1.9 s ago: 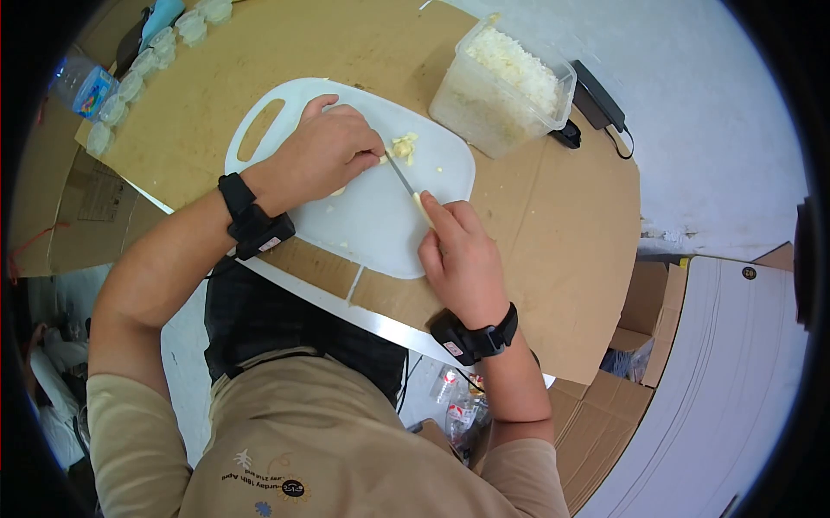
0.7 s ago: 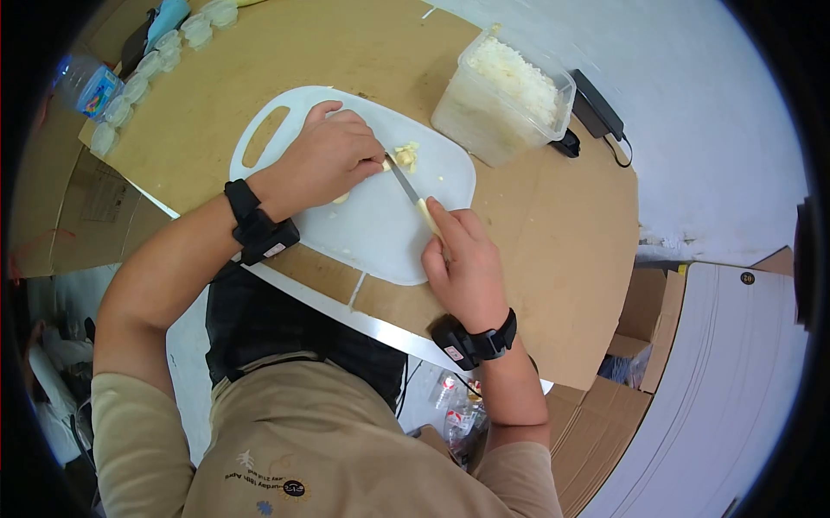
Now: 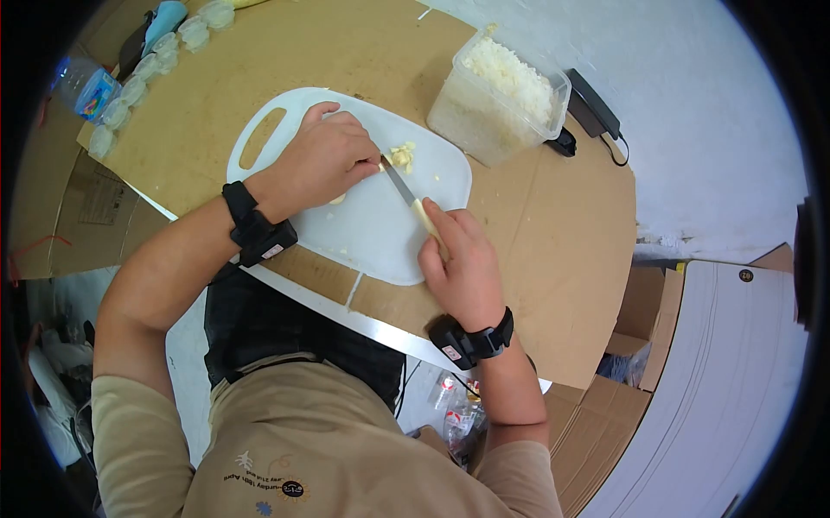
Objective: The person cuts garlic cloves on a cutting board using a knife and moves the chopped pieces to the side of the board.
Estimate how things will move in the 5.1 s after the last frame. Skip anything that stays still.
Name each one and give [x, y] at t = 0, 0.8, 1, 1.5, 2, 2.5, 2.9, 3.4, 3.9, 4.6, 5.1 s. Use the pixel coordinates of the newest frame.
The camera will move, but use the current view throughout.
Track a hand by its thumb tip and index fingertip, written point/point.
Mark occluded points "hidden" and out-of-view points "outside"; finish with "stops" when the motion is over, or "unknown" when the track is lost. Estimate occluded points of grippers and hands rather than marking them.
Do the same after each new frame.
peeled garlic clove: [381, 166] [382, 165] [382, 165] [384, 164] [385, 163] [386, 162] [405, 160] stops
peeled garlic clove: hidden hidden hidden hidden hidden hidden hidden [330, 125] [335, 124] [360, 121] [381, 159]
left hand: [369, 168]/[370, 165] [371, 169]/[370, 164] [370, 170]/[369, 165] [370, 169]/[366, 165] [368, 170]/[366, 166] [371, 167]/[368, 164] [361, 134]/[361, 131] [319, 122]/[334, 107] [328, 126]/[336, 118] [356, 128]/[358, 121] [366, 165]/[369, 161]

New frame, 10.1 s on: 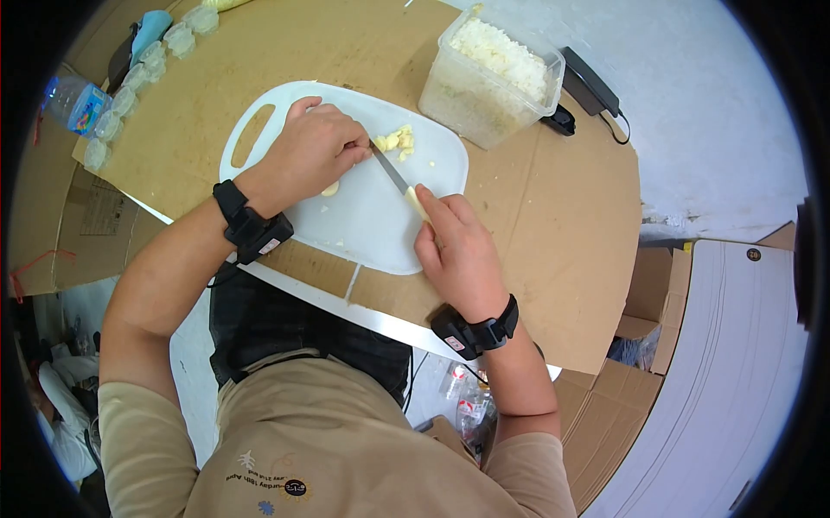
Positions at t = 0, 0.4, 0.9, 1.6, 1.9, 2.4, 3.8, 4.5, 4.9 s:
small knife with cream handle: [409, 192] [409, 193] [412, 191] [414, 188] [411, 191] [413, 188] [438, 175] [421, 188] [415, 192]
peeled garlic clove: [371, 149] [372, 149] [373, 152] [374, 150] [375, 151] [373, 152] [378, 150] [385, 140] [385, 140]
left hand: [363, 153]/[358, 151] [362, 155]/[357, 153] [360, 157]/[360, 153] [360, 155]/[360, 152] [361, 155]/[360, 152] [362, 156]/[359, 154] [363, 147]/[363, 137] [306, 128]/[315, 117] [330, 148]/[336, 141]
right hand: [428, 229]/[422, 189] [429, 228]/[422, 191] [431, 227]/[425, 191] [432, 226]/[427, 187] [428, 227]/[423, 191] [430, 226]/[425, 187] [450, 220]/[450, 178] [442, 226]/[431, 192] [437, 230]/[427, 195]

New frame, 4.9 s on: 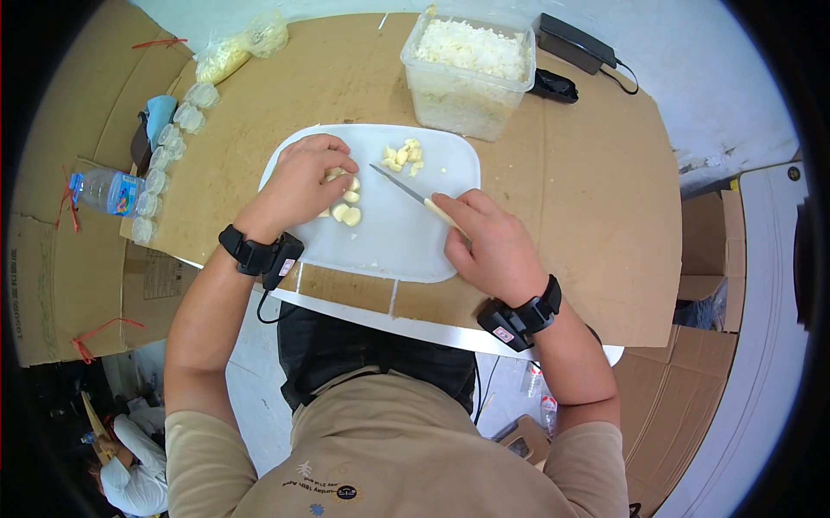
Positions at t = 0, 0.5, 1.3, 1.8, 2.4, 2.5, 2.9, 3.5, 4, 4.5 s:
peeled garlic clove: [336, 174] [360, 169] [372, 173] [383, 174] stops
left hand: [345, 181]/[350, 174] [356, 167]/[356, 161] [361, 179]/[362, 175] [371, 180]/[370, 177] stops

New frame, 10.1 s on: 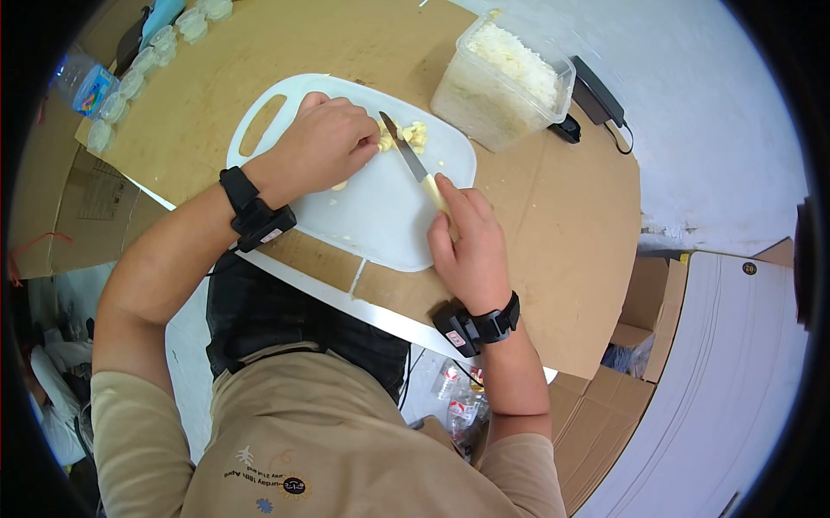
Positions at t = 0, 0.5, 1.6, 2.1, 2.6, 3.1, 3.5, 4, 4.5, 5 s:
small knife with cream handle: [427, 180] [418, 186] [416, 188] [419, 186] [414, 186] stops
peeled garlic clove: hidden hidden [326, 134] [374, 146] [378, 145] [377, 146] stops
left hand: [370, 149]/[365, 147] [368, 147]/[369, 145] [330, 141]/[336, 136] [361, 154]/[355, 149] [364, 151]/[361, 146] [365, 150]/[363, 145] [366, 150]/[363, 147] [365, 152]/[362, 147] stops
right hand: [444, 217]/[440, 178] [438, 223]/[434, 186] [436, 224]/[430, 189] [437, 223]/[431, 186] [430, 225]/[424, 186] stops

